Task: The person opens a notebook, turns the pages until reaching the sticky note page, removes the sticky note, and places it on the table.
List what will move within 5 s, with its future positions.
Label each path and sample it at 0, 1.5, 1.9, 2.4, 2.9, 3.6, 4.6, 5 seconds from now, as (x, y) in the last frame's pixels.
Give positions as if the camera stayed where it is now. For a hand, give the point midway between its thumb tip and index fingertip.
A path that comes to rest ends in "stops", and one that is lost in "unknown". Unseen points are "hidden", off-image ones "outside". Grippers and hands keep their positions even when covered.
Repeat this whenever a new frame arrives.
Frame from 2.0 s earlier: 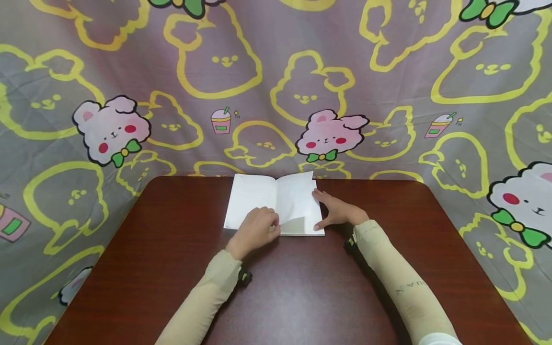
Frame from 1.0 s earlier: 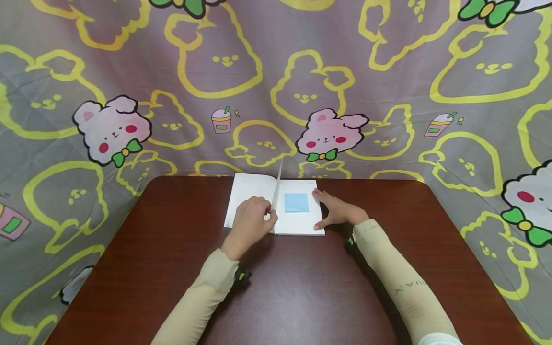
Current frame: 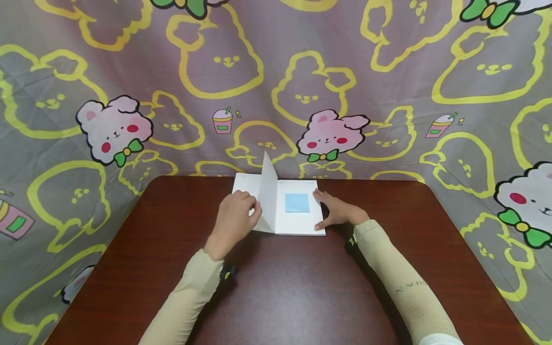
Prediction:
left hand: (254, 207) (228, 232) (231, 222) (261, 208) (273, 203) unknown

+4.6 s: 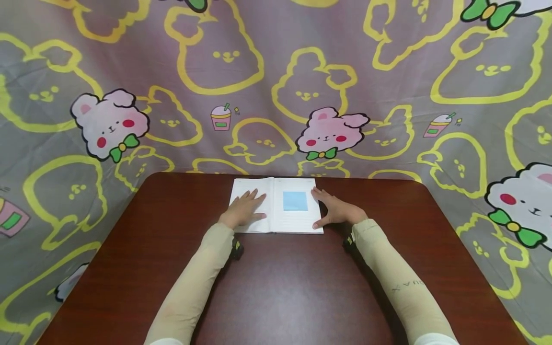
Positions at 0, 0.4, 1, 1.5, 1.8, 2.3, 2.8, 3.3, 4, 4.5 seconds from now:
right hand: (313, 209) (313, 209) (291, 206) (289, 208) (290, 208) (289, 204) (291, 203) (292, 203) (291, 196) (293, 194)

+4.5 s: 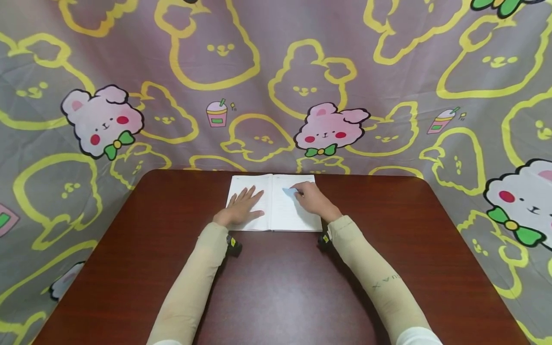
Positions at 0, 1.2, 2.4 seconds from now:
blue sticky note: (291, 193) (314, 178) (328, 193)
right hand: (291, 192) (315, 175) (330, 202)

